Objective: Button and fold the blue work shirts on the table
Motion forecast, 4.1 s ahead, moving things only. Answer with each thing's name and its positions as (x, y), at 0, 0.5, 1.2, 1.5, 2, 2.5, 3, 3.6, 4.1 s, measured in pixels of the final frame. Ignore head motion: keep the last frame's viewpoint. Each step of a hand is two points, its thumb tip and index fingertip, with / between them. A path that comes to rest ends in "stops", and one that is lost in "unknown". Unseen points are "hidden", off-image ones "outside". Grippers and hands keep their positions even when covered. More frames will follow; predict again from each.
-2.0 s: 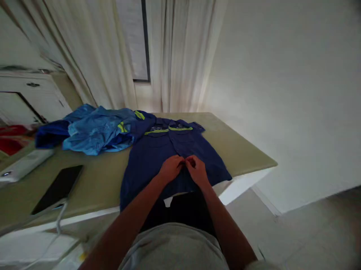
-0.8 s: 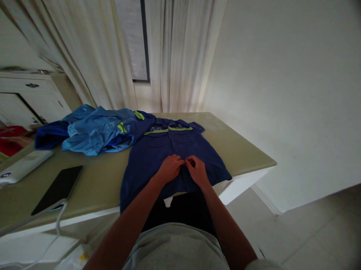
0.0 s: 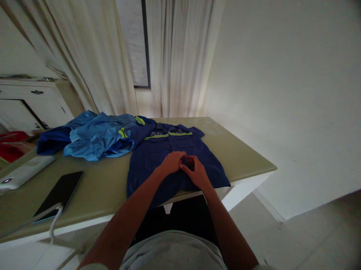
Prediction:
right hand: (182, 165)/(186, 159) (184, 167)/(183, 164) stops

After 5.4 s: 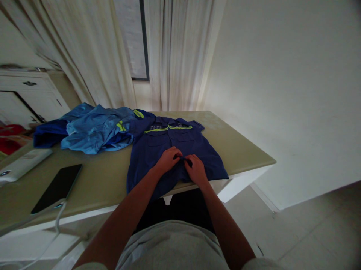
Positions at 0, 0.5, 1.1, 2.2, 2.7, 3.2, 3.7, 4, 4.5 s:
navy work shirt with yellow reflective stripe: (173, 149) (172, 149) (173, 150) (173, 150) (175, 156) (175, 159) (172, 160) stops
left hand: (177, 158)/(181, 158) (178, 159)/(181, 158) (178, 160)/(182, 158) (180, 156)/(180, 159) (170, 203)/(176, 183) (181, 152)/(180, 144) (184, 170)/(183, 158) (169, 128)/(169, 131) (163, 123)/(160, 119)
right hand: (186, 162)/(183, 160) (186, 161)/(183, 160) (186, 161)/(183, 160) (191, 158)/(188, 158) (197, 188)/(189, 178) (187, 164)/(185, 165) (178, 126)/(181, 126) (169, 124)/(173, 129) (174, 120)/(173, 121)

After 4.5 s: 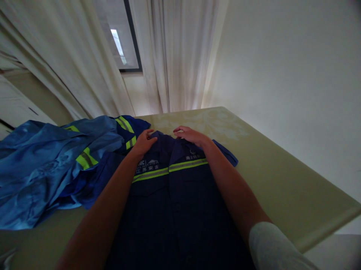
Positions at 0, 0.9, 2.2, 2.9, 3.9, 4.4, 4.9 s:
navy work shirt with yellow reflective stripe: (174, 202) (175, 204) (179, 206) (176, 202) (178, 211) (192, 203) (202, 198)
left hand: (158, 138)/(154, 131) (153, 140)/(157, 129) (166, 141)/(168, 139) (186, 156)/(186, 147) (129, 160)/(124, 158) (107, 158)/(95, 164) unknown
right hand: (175, 133)/(173, 134) (173, 133)/(170, 135) (215, 145)/(223, 142) (242, 145)/(242, 149) (208, 154)/(209, 143) (215, 152)/(214, 140) (221, 149)/(219, 138)

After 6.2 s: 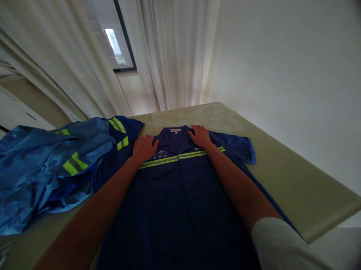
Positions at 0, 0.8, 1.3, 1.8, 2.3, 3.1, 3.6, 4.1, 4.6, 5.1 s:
navy work shirt with yellow reflective stripe: (187, 191) (189, 195) (189, 193) (191, 204) (189, 208) stops
left hand: (158, 142)/(155, 141) (162, 139)/(159, 137) (160, 140)/(158, 132) (157, 143)/(160, 142) (144, 164)/(146, 159) (129, 161)/(133, 159) (158, 176)/(161, 163) stops
right hand: (188, 133)/(190, 127) (193, 135)/(193, 133) (194, 132)/(194, 131) (217, 148)/(214, 146) (221, 146)/(215, 144) (223, 144)/(218, 140) (224, 143)/(225, 133) (223, 142)/(219, 137) (231, 138)/(231, 137) (240, 141)/(248, 137)

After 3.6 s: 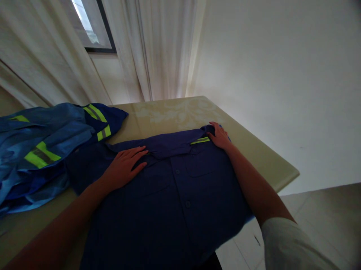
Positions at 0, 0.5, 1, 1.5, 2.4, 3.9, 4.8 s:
navy work shirt with yellow reflective stripe: (178, 191) (177, 191) (177, 191) (177, 190) (181, 190) (183, 191) (173, 198)
left hand: (146, 163)/(149, 152) (146, 163)/(149, 152) (146, 163)/(149, 152) (146, 163)/(149, 152) (93, 151)/(90, 150) (131, 139)/(134, 134) (127, 133)/(128, 141)
right hand: (208, 132)/(209, 124) (207, 131)/(204, 127) (213, 128)/(214, 127) (221, 131)/(228, 128) (208, 134)/(209, 128) (208, 134)/(208, 130) (138, 187)/(135, 174)

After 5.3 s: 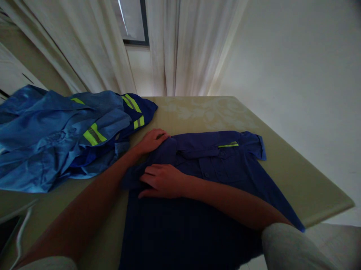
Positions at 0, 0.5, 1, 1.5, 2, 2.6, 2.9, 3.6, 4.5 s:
navy work shirt with yellow reflective stripe: (203, 197) (203, 197) (204, 198) (204, 198) (201, 198) (194, 189) (188, 188) (189, 186) (193, 188)
left hand: (169, 135)/(168, 138) (168, 136)/(165, 137) (167, 136)/(165, 138) (167, 137)/(162, 138) (164, 136)/(162, 131) (165, 138)/(163, 123) (183, 150)/(181, 135) (235, 149)/(234, 138) (220, 131)/(219, 128)
right hand: (138, 193)/(144, 181) (156, 183)/(156, 179) (161, 186)/(162, 181) (144, 196)/(144, 185) (148, 191)/(148, 187) (242, 129)/(245, 129) (248, 137)/(256, 137) (249, 137)/(255, 131) (230, 158)/(226, 148)

